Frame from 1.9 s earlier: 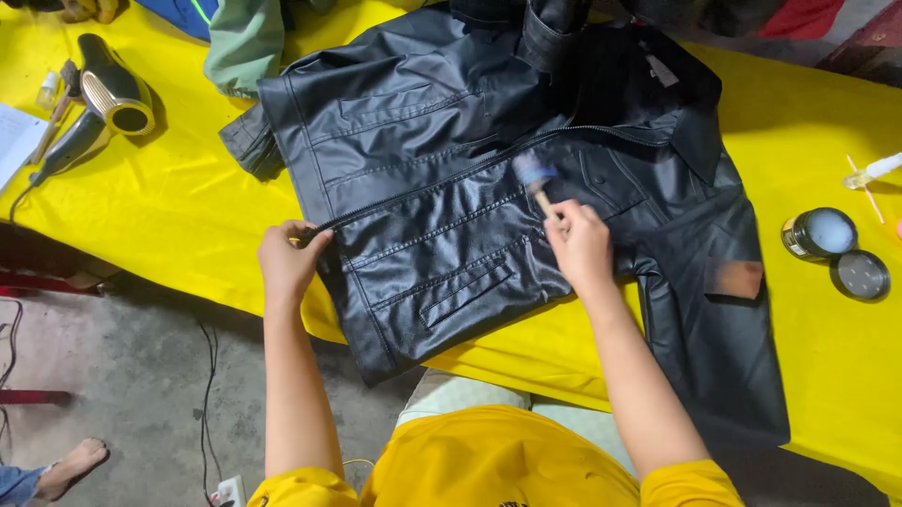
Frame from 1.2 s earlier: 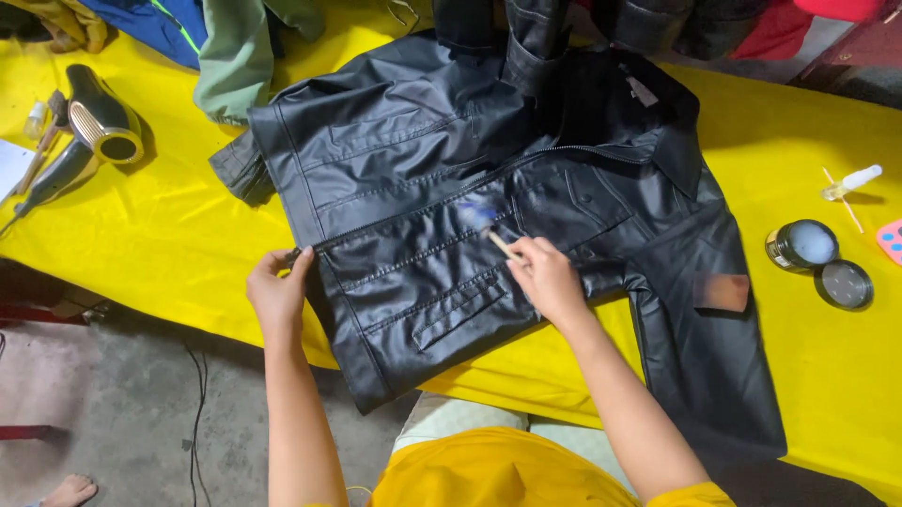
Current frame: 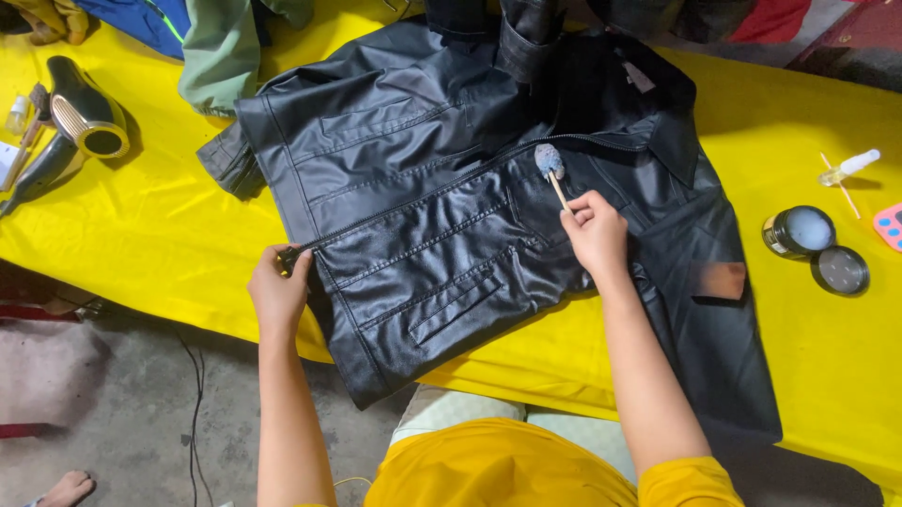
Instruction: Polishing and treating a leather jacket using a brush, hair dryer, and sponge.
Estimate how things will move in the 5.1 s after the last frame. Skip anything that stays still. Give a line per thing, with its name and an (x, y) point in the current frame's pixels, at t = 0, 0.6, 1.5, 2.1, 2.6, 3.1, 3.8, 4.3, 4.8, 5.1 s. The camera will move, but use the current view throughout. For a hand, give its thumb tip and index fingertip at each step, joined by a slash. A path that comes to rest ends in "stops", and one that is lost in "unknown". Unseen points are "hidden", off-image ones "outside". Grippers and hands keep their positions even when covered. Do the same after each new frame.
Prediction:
wooden-handled brush with blue head: (555, 180) (541, 201) (544, 196) (551, 203) (573, 192) (564, 195) (553, 211) (818, 312) (833, 376) hidden
left hand: (303, 252)/(291, 246) (480, 199)/(470, 178) (495, 194)/(471, 167) (486, 175)/(479, 175) (482, 175)/(477, 175) (479, 175)/(476, 173) (474, 177)/(473, 170) (133, 120)/(85, 127) (130, 133)/(58, 139) (131, 124)/(69, 148)
right hand: (563, 215)/(569, 209) (542, 237)/(543, 213) (571, 217)/(556, 200) (562, 240)/(559, 213) (580, 229)/(581, 206) (572, 235)/(574, 212) (568, 258)/(567, 233) (782, 356)/(800, 336) (816, 399)/(838, 381) (539, 296)/(545, 299)

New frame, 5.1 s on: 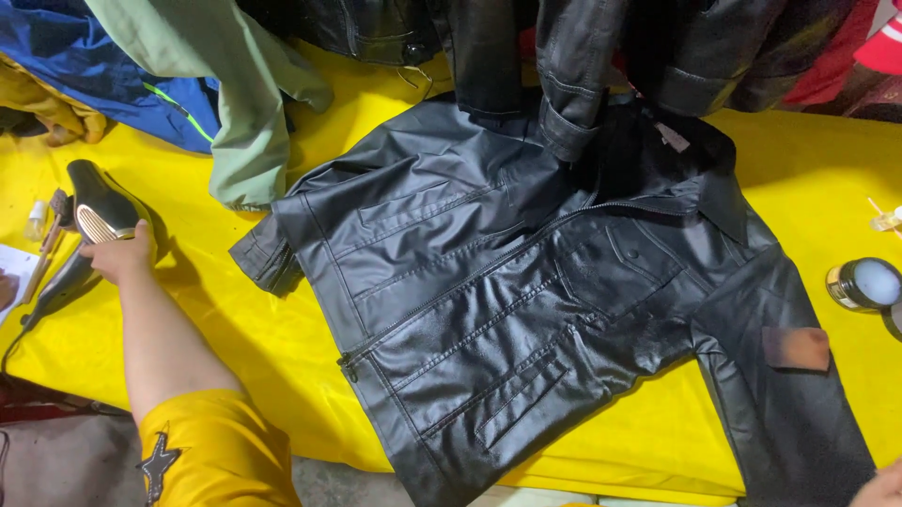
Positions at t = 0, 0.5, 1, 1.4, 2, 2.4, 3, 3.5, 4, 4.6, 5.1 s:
black and gold hair dryer: (101, 215) (122, 235) (197, 250) (191, 253) (242, 255) (441, 327) (471, 355) (495, 354) (507, 365) (633, 349) (654, 337)
left hand: (145, 220)/(82, 251) (162, 242)/(119, 270) (238, 276)/(177, 295) (177, 330)/(147, 323) (266, 362)/(235, 363) (413, 421)/(401, 406) (437, 440)/(421, 423) outside outside (219, 404)/(176, 401) (166, 440)/(151, 455)
right hand: (573, 353)/(581, 356) (284, 307)/(242, 291) (877, 421)/(883, 400) outside (635, 376)/(622, 365) (463, 444)/(442, 391) (408, 426)/(414, 405) (435, 422)/(438, 397) (441, 428)/(446, 402) (545, 406)/(548, 384) (566, 390)/(570, 377)

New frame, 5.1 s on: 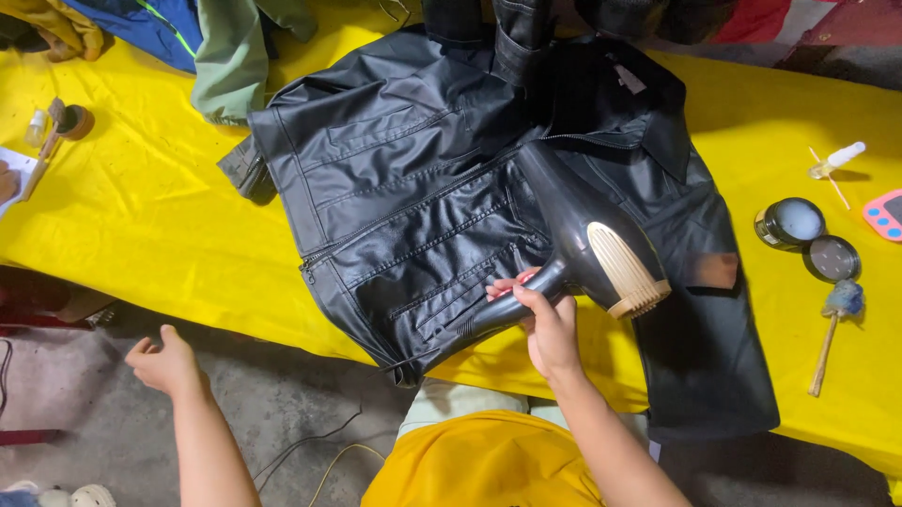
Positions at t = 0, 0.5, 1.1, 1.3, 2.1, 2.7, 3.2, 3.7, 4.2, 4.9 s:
black and gold hair dryer: (595, 242) (663, 220) (602, 235) (609, 235) (582, 247) (575, 245) (557, 240) (590, 241) (648, 234) (594, 246)
left hand: (164, 330)/(150, 342) (193, 388)/(184, 408) (211, 304)/(180, 304) (223, 307)/(183, 294) (201, 376)/(170, 385) (313, 265)/(274, 270) (330, 267)/(305, 269) (311, 247)/(307, 244) (299, 255)/(299, 253) (325, 264)/(310, 258)
right hand: (516, 290)/(522, 281) (590, 281)/(597, 274) (580, 312)/(574, 315) (581, 314)/(583, 319) (568, 330)/(570, 338) (563, 327)/(564, 335) (552, 324)/(553, 331) (578, 327)/(577, 332) (623, 324)/(621, 328) (581, 335)/(581, 338)

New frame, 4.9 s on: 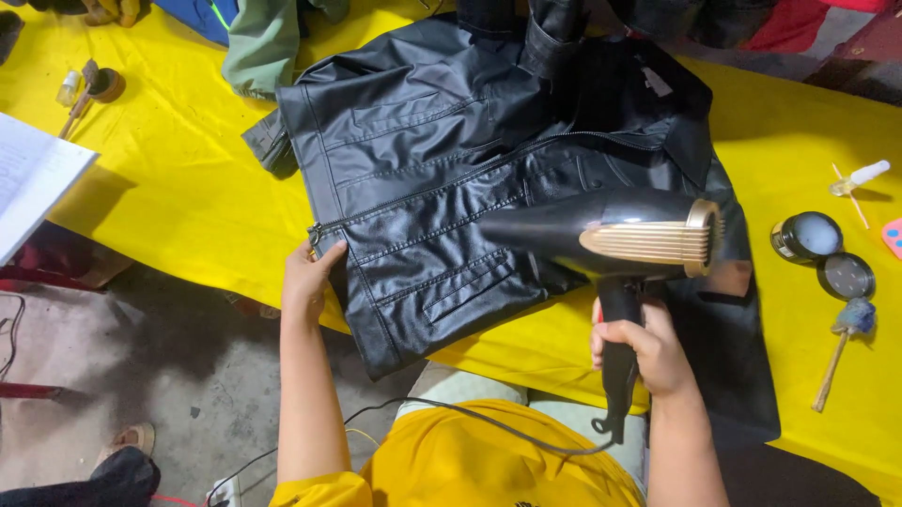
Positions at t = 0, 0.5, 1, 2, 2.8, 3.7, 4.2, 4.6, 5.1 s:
black and gold hair dryer: (615, 237) (650, 233) (611, 210) (691, 212) (573, 189) (563, 182) (524, 199) (626, 193) (545, 239)
left hand: (344, 238)/(328, 232) (332, 225)/(328, 217) (342, 229)/(329, 221) (333, 217)/(321, 217) (340, 215)/(334, 217) (363, 216)/(347, 203) (339, 201)/(347, 210) (339, 202)/(343, 212) (345, 220)/(344, 217)
right hand: (594, 323)/(593, 326) (608, 311)/(608, 317) (581, 298)/(580, 303) (627, 276)/(627, 276) (550, 270)/(551, 276) (546, 257)/(545, 257) (532, 285)/(532, 284) (586, 255)/(589, 259) (563, 317)/(571, 327)

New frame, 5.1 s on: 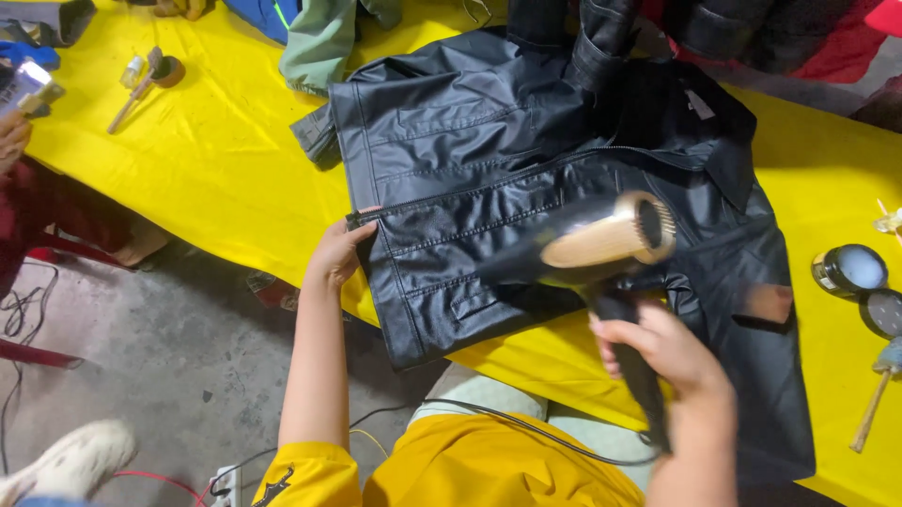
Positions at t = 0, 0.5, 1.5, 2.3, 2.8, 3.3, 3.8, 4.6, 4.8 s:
black and gold hair dryer: (581, 248) (676, 218) (554, 236) (662, 234) (652, 229) (699, 246) (725, 245) (644, 242) (606, 248)
left hand: (380, 216)/(379, 214) (378, 213)/(376, 211) (356, 196)/(380, 195) (358, 217)/(361, 201) (393, 249)/(387, 233) (394, 240)/(395, 226) (374, 212)/(372, 223) (351, 205)/(359, 209) (379, 217)/(367, 210)
right hand: (593, 327)/(601, 338) (627, 270)/(629, 281) (552, 315)/(552, 322) (651, 292)/(642, 312) (634, 296)/(621, 309) (677, 313)/(671, 343) (705, 321)/(677, 327) (619, 324)/(605, 329) (588, 329)/(576, 339)

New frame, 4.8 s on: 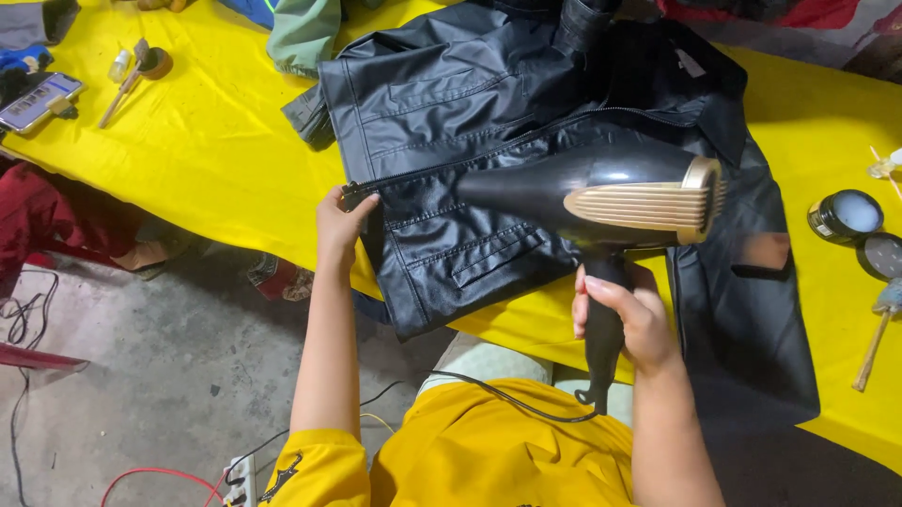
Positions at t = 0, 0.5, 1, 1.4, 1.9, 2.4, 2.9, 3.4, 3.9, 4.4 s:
black leather jacket: (543, 158) (540, 156) (536, 156) (537, 155) (539, 155) (540, 158) (531, 167) (533, 174) (564, 169) (576, 143)
black and gold hair dryer: (603, 197) (632, 209) (726, 219) (753, 210) (737, 199) (763, 199) (800, 203) (793, 169) (777, 168) (745, 189)
left hand: (376, 191)/(363, 185) (360, 182)/(360, 184) (366, 195)/(366, 199) (364, 196)/(367, 197) (355, 158)/(335, 162) (377, 88)/(348, 78) (540, 92)/(495, 45) (542, 74)/(535, 65) (587, 67)/(573, 21) (510, 212)/(499, 171)
right hand: (589, 279)/(578, 291) (622, 294)/(619, 309) (713, 298)/(696, 311) (734, 291)/(708, 304) (715, 275)/(688, 288) (732, 272)/(703, 279) (759, 266)/(727, 273) (754, 233)/(725, 241) (744, 223)/(717, 234) (711, 254)/(695, 268)

